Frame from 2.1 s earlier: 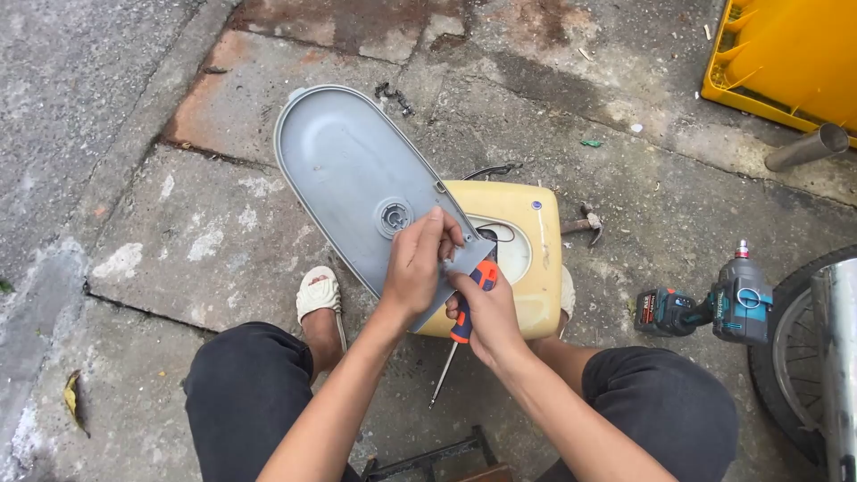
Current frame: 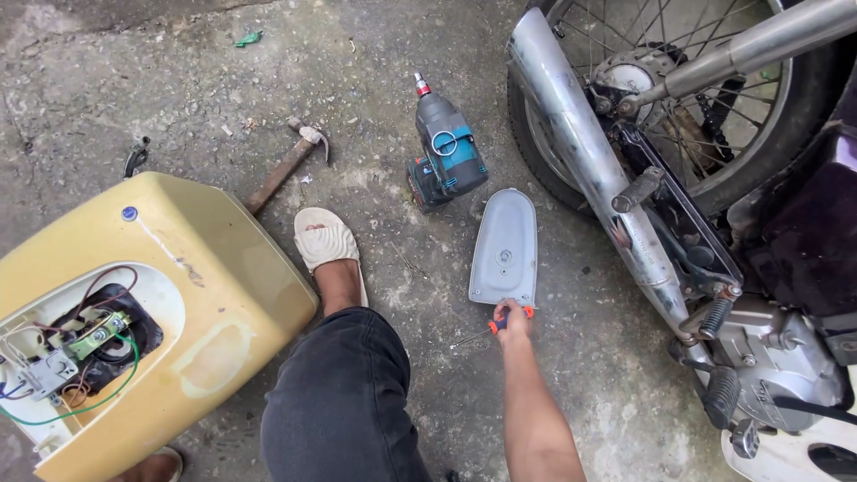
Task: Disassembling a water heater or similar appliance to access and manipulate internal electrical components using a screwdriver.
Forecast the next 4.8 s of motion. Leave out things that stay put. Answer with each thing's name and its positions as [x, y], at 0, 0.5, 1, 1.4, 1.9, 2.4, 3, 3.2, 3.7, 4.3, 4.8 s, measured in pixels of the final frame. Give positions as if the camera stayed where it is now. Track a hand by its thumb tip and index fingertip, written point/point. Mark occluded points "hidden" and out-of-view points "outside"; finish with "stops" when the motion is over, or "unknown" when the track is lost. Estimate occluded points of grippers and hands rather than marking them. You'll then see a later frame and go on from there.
grey plastic cover panel: [505, 249] [480, 231] stops
orange and blue screwdriver: [501, 323] [526, 371] [325, 263] outside outside outside outside outside outside outside outside
right hand: [506, 300]/[512, 303] [547, 325]/[546, 344] [329, 263]/[324, 121] outside outside outside outside outside outside outside outside

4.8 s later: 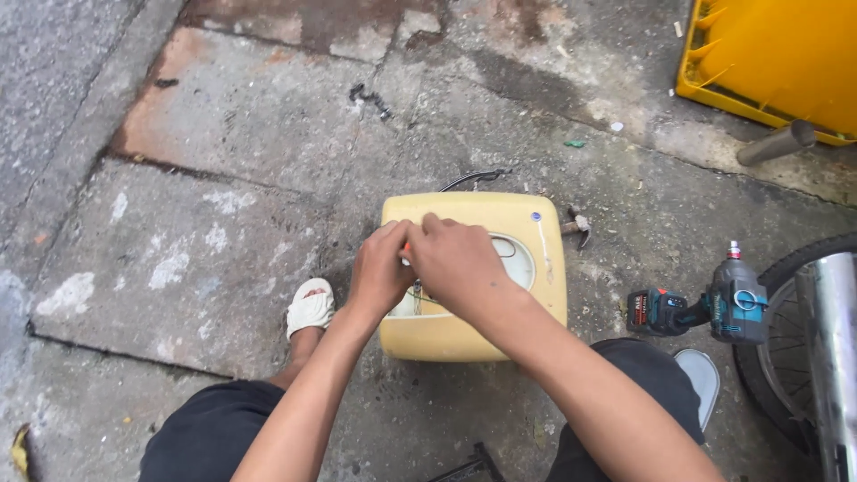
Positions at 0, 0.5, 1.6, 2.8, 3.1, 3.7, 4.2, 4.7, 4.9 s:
orange and blue screwdriver: [406, 252] [419, 239] [419, 249] [411, 240] [374, 218] [348, 209] [354, 209] [369, 242] [344, 270]
left hand: [420, 261]/[409, 252] [416, 265]/[417, 262] [418, 263]/[413, 257] [413, 260]/[407, 244] [394, 226]/[380, 226] [375, 214]/[356, 210] [388, 218]/[367, 213] [395, 244]/[384, 255] [356, 264]/[344, 279]
right hand: [415, 253]/[425, 248] [428, 263]/[425, 251] [423, 260]/[420, 237] [409, 259]/[418, 206] [457, 247]/[454, 243] [416, 265]/[418, 264] [435, 254]/[440, 250] [688, 439]/[690, 434] [670, 447]/[668, 446]

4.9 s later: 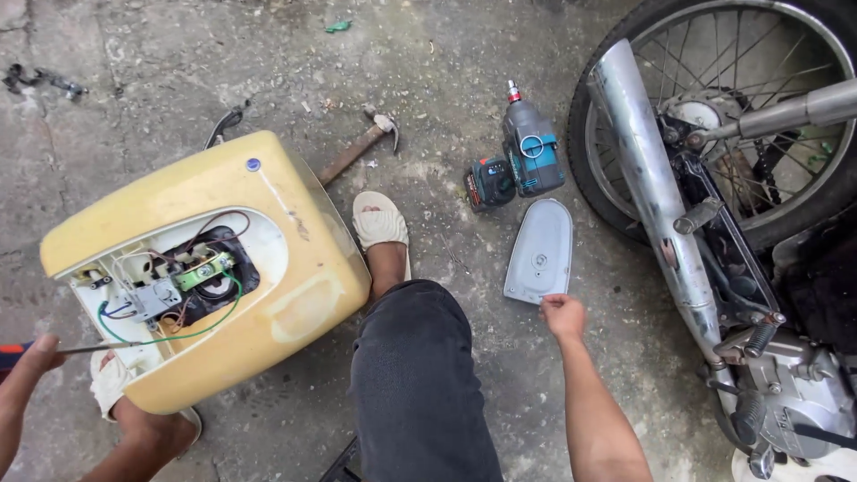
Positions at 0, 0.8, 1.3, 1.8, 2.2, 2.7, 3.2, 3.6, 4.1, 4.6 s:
orange and blue screwdriver: [40, 352] outside outside outside [64, 326] [28, 320] [20, 323] [20, 311] [27, 339] [24, 337]
left hand: [52, 336]/[56, 360] [45, 268]/[37, 277] [24, 344]/[24, 357] [31, 373]/[14, 379] [99, 335]/[64, 329] [85, 316]/[79, 300] [65, 333]/[52, 297] [85, 324]/[80, 326] [75, 317]/[59, 315] [101, 320]/[78, 304]
right hand: [543, 301]/[542, 301] [495, 339]/[491, 337] [619, 295]/[618, 291] [624, 180]/[594, 172] outside outside outside [16, 346]/[16, 333] outside [9, 369]/outside

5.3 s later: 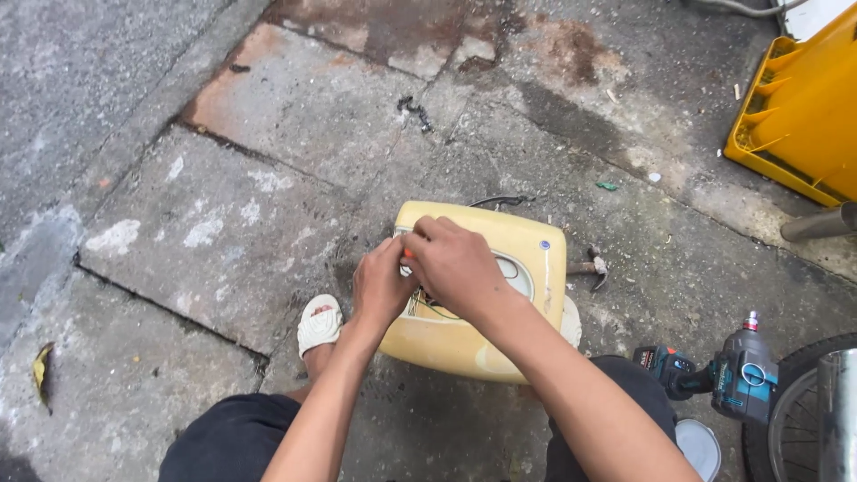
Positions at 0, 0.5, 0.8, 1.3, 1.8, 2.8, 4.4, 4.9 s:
orange and blue screwdriver: [407, 256] [408, 249] [407, 250] [404, 252] [415, 256] [381, 239] [395, 275] [435, 247]
left hand: [418, 271]/[411, 261] [417, 269]/[412, 258] [414, 270]/[407, 260] [416, 272]/[408, 253] [408, 273]/[409, 258] [399, 254]/[384, 249] [405, 266]/[395, 268] [453, 264]/[441, 246]
right hand: [411, 259]/[416, 253] [408, 257]/[421, 246] [409, 270]/[414, 244] [409, 261]/[406, 245] [409, 273]/[404, 244] [422, 276]/[420, 275] outside [552, 253]/[553, 233]

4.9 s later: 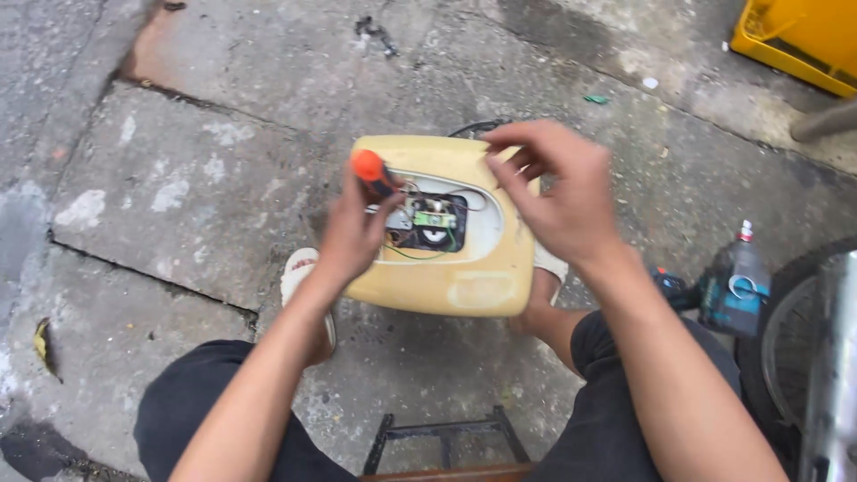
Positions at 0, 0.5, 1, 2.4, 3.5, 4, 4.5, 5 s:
orange and blue screwdriver: [378, 181] [424, 174] [443, 183] hidden hidden hidden hidden hidden
left hand: [401, 198]/[385, 179] [430, 200]/[434, 183] [439, 203]/[447, 183] [443, 222]/[448, 216] [453, 209]/[435, 201] [457, 217]/[438, 213] [453, 220]/[451, 211] [454, 217]/[455, 202]
right hand: [492, 171]/[492, 146] [420, 182]/[406, 150] [438, 194]/[430, 161] [440, 214]/[438, 210] [446, 201]/[466, 184] [452, 227]/[451, 197] [461, 212]/[449, 196] [460, 188]/[459, 190]

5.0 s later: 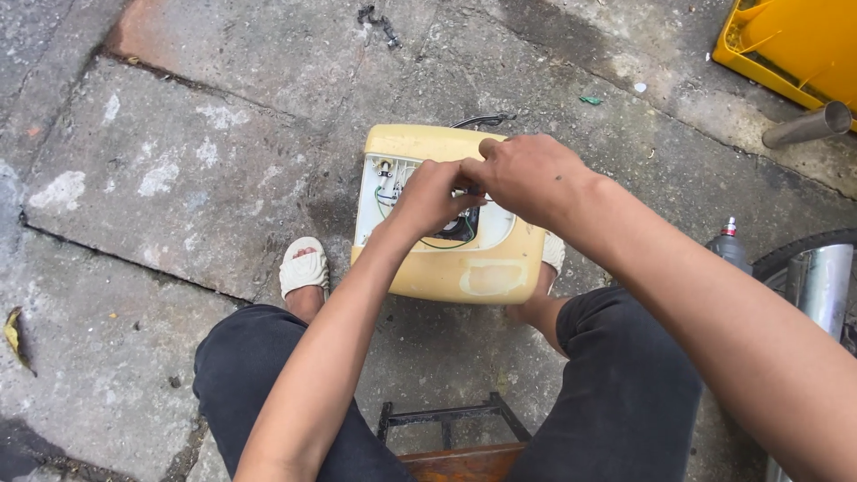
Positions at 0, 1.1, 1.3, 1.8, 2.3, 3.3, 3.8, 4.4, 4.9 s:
right hand: [493, 176]/[488, 178] [477, 196]/[494, 170] [479, 193]/[480, 179] [478, 197]/[493, 174] [477, 195]/[497, 170] [492, 192]/[501, 174] [500, 184]/[500, 172] [502, 191]/[500, 173] [498, 188]/[481, 149]

